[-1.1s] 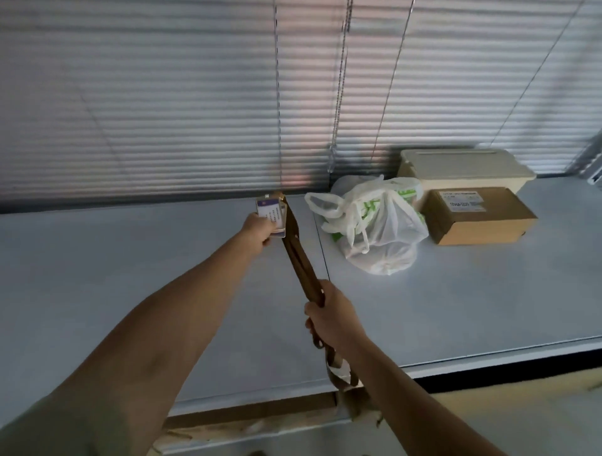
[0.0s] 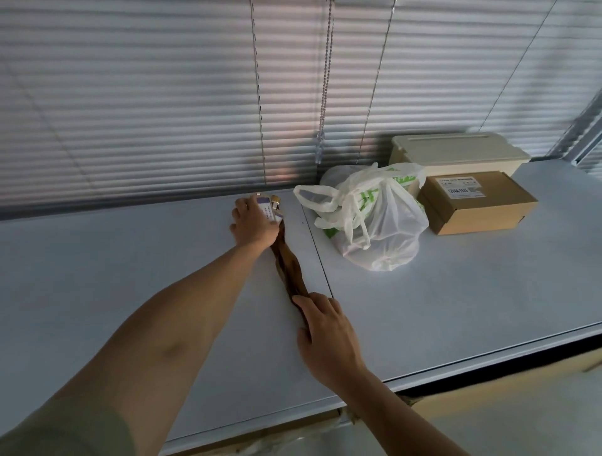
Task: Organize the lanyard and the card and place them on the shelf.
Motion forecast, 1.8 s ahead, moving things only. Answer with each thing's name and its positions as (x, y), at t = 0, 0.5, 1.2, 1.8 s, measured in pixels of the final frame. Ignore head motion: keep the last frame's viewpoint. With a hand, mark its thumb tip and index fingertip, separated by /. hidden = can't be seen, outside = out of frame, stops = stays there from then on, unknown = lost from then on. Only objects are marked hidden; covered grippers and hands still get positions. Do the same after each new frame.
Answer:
left hand: (277, 221)/(255, 199) (272, 234)/(258, 207) (275, 227)/(250, 203) (271, 227)/(241, 207)

